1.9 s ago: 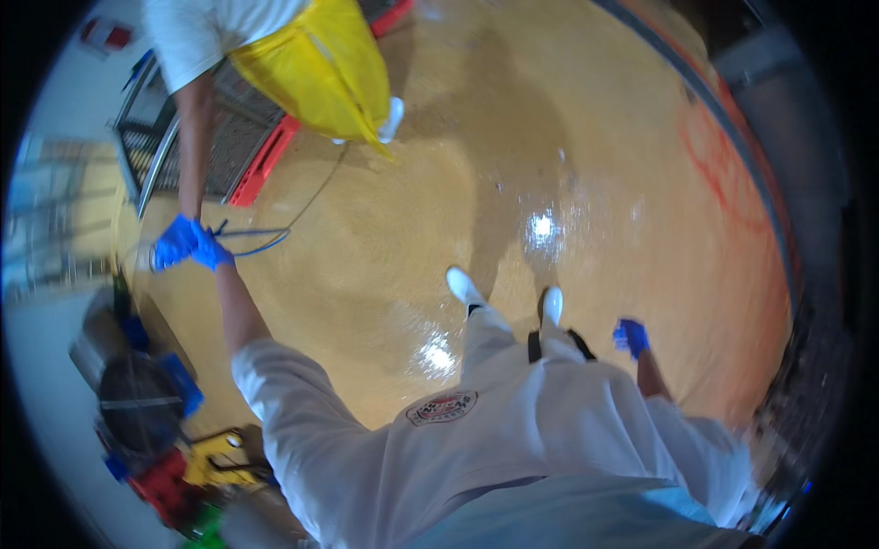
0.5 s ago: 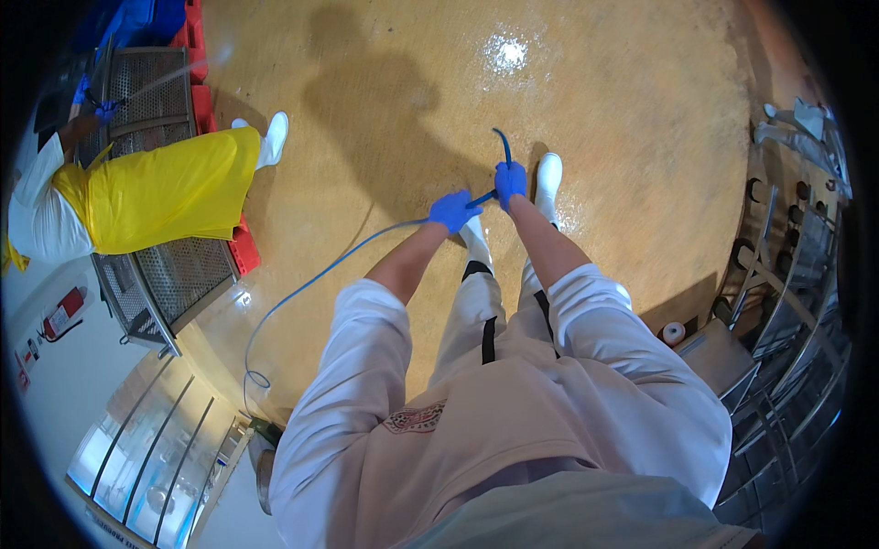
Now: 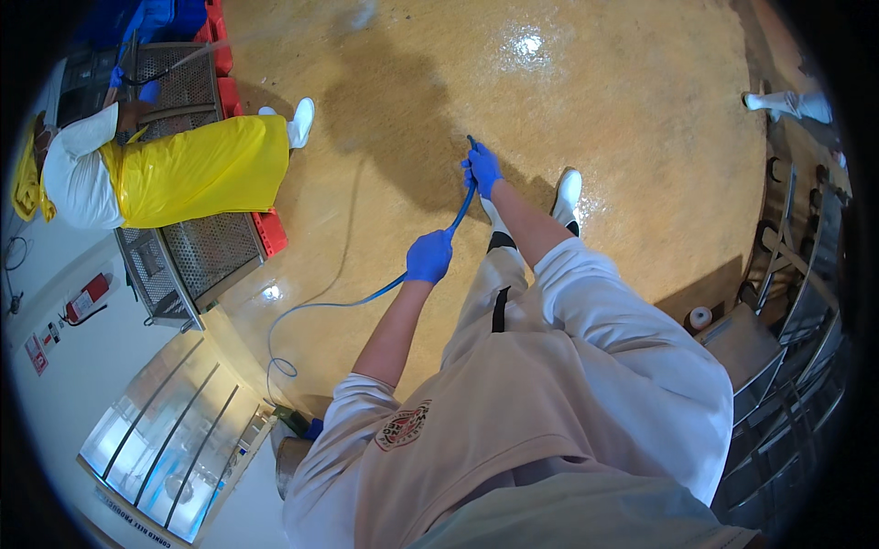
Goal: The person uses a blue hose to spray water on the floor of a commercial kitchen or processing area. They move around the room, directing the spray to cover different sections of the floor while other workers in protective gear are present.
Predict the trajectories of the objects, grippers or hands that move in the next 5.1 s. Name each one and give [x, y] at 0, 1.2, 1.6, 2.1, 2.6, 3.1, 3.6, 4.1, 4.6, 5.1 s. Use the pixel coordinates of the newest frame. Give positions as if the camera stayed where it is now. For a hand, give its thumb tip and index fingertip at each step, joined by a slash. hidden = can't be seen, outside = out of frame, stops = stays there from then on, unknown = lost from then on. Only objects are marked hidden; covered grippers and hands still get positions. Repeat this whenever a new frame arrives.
blue hose: [391, 285] [400, 301] [460, 223] [484, 203] [507, 164] [558, 89] [576, 68] [526, 185] [607, 178] [576, 239]
left hand: [452, 233]/[445, 244] [448, 260]/[446, 259] [447, 249]/[445, 247] [463, 222]/[451, 234] [483, 180]/[466, 200] [544, 101]/[527, 125] [568, 78]/[555, 97] [616, 114]/[595, 136] [608, 199]/[582, 204] [572, 278]/[543, 284]
right hand: [470, 149]/[471, 144] [489, 126]/[487, 116] [497, 113]/[492, 103] [558, 101]/[555, 90] [577, 69]/[573, 55] outside outside [622, 2]/outside [642, 94]/[633, 86] [622, 159]/[612, 161]

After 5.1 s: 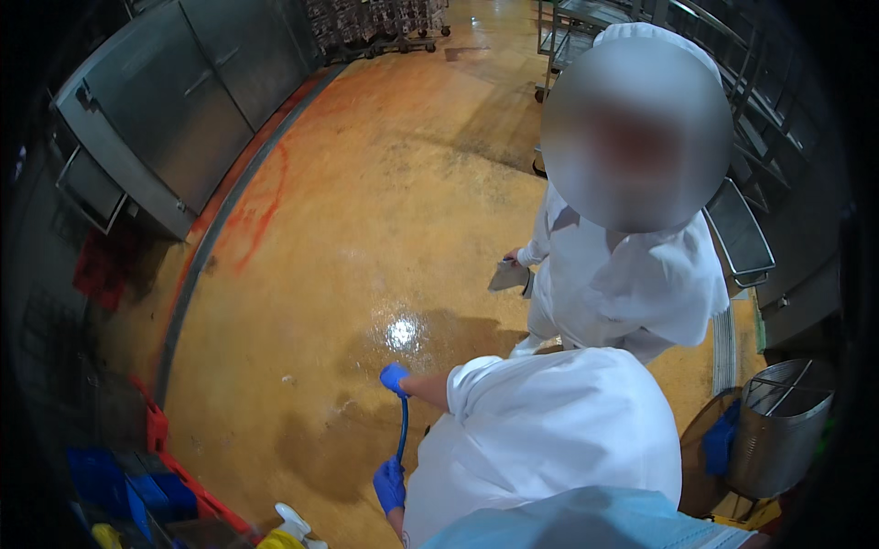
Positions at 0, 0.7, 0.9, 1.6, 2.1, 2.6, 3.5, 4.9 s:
blue hose: [402, 436] [386, 443] [381, 444] [380, 515] [382, 525] [412, 546] outside [403, 540]
left hand: [393, 457]/[401, 471] [191, 93]/[219, 136] [216, 236]/[230, 238] [379, 527]/[401, 530] [376, 540]/[398, 543] outside outside outside
right hand: [385, 379]/[386, 384] [359, 412]/[360, 416] [355, 409]/[354, 414] [327, 416]/[324, 414] [334, 422]/[334, 426] [358, 457]/[359, 458] [367, 465]/[363, 466] [353, 443]/[349, 444]

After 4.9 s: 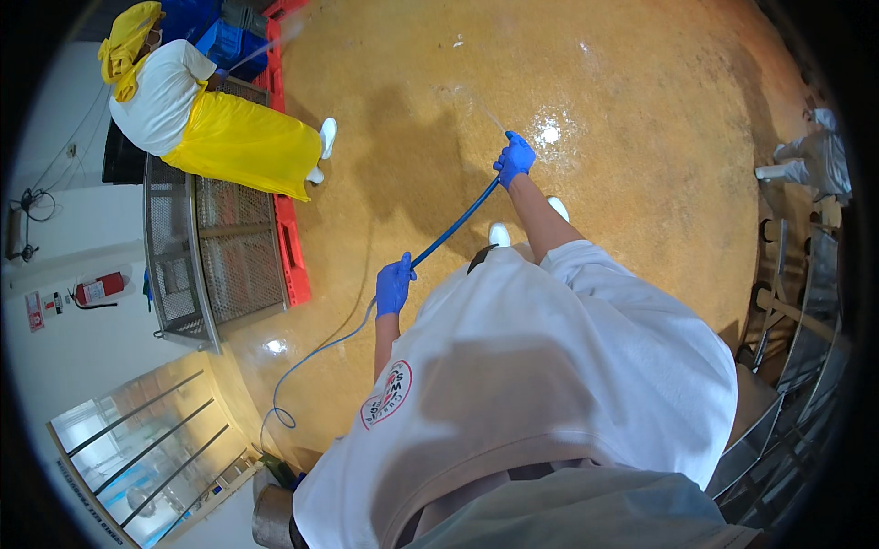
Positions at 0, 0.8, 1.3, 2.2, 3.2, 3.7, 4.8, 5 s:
blue hose: [429, 251] [417, 263] [416, 243] [426, 152] [459, 93] [484, 125] [519, 121] [523, 115]
left hand: [409, 255]/[410, 279] [398, 268]/[402, 293] [397, 253]/[402, 278] [409, 160]/[413, 184] [448, 92]/[445, 114] [471, 111]/[462, 131] [512, 109]/[502, 129] [516, 108]/[506, 128]
right hand: [512, 137]/[506, 133] [481, 145]/[476, 143] [474, 121]/[470, 122] [474, 59]/[470, 58] [515, 32]/[511, 30] [557, 86]/[554, 87] [585, 77]/[581, 75] [589, 68]/[585, 65]

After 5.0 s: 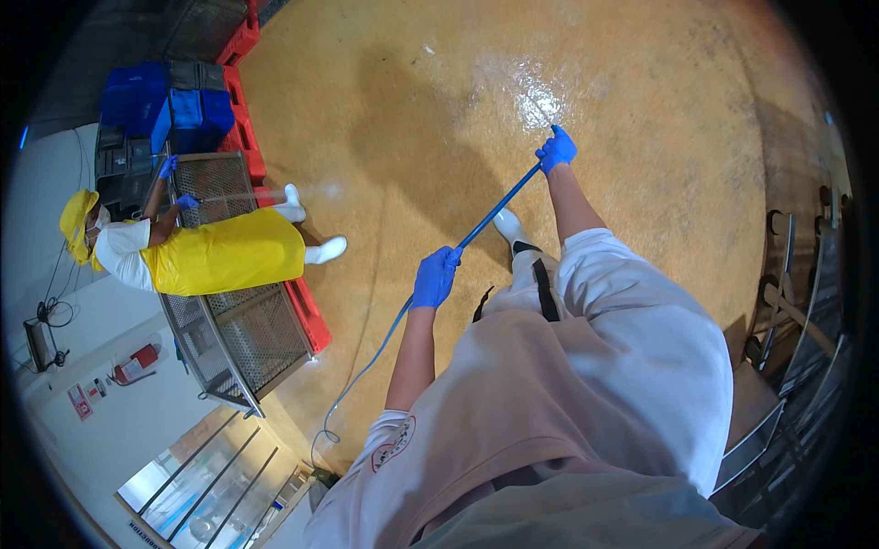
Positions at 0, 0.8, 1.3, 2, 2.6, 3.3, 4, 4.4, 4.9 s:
blue hose: [475, 232] [522, 275] [560, 223] [600, 236] [586, 276] [572, 290] [568, 299] [571, 300] [573, 307]
left hand: [460, 250]/[455, 264] [512, 302]/[504, 309] [537, 257]/[531, 269] [599, 245]/[587, 256] [590, 275]/[581, 283] [568, 301]/[562, 310] [560, 312]/[557, 323] [560, 312]/[562, 323] [559, 320]/[560, 326]
right hand: [556, 130]/[551, 124] [593, 155]/[589, 152] [627, 118]/[625, 125] [647, 168]/[645, 174] [629, 211]/[631, 216] [602, 205]/[604, 212] [585, 211]/[589, 215] [565, 210]/[566, 209] [563, 222]/[565, 222]

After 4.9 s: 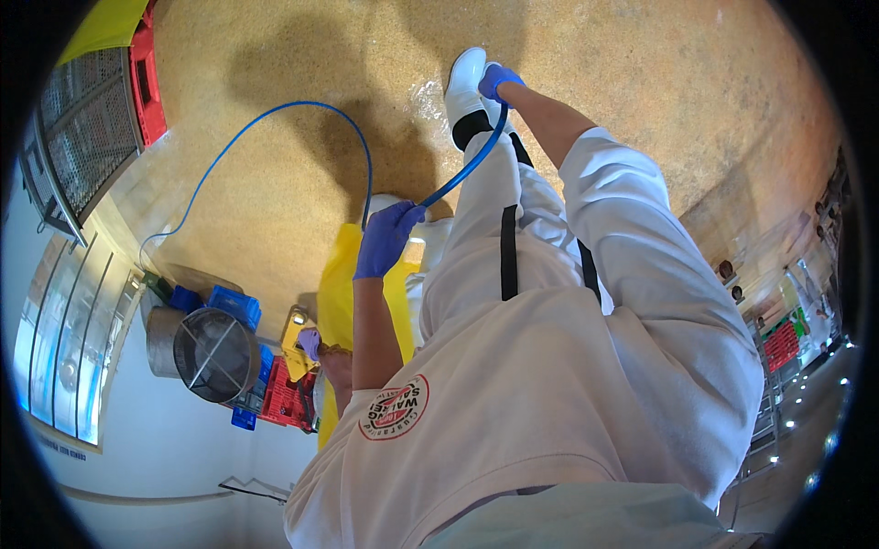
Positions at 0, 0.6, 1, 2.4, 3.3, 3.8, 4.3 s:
blue hose: [442, 191] [449, 182] [448, 176] [504, 180] [487, 173] [423, 156] [411, 169]
left hand: [420, 210]/[416, 215] [428, 199]/[420, 206] [433, 190]/[421, 198] [489, 209]/[470, 195] [463, 201]/[451, 188] [401, 203]/[377, 202] [402, 208]/[375, 208]
right hand: [486, 83]/[488, 84] [510, 79]/[513, 81] [522, 85]/[525, 89] [582, 174]/[577, 176] [568, 222]/[565, 225] [551, 211]/[550, 211] [533, 211]/[529, 214]

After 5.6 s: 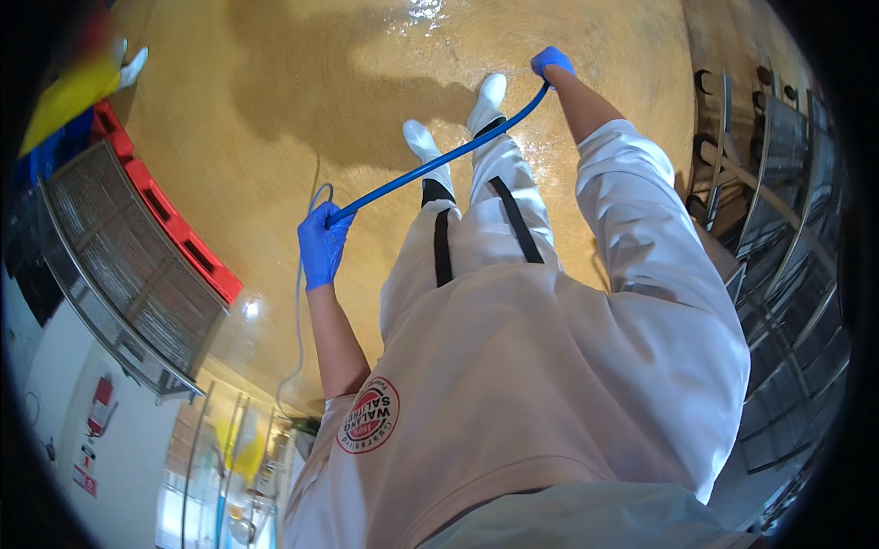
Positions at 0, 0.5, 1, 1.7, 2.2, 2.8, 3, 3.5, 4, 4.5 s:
blue hose: [378, 194] [407, 202] [398, 219] [338, 228] [317, 190] [344, 120] [362, 105] [418, 120] [462, 161] [525, 262]
left hand: [350, 212]/[338, 224] [379, 217]/[371, 223] [361, 228]/[352, 239] [313, 252]/[310, 269] [294, 245]/[293, 245] [311, 166]/[306, 175] [334, 147]/[325, 160] [414, 171]/[407, 191] [481, 224]/[476, 244] [525, 316]/[525, 327]
right hand: [540, 62]/[543, 66] [540, 66]/[545, 72] [504, 95]/[506, 96] [482, 20]/[471, 15] outside outside outside outside outside outside/[584, 10]

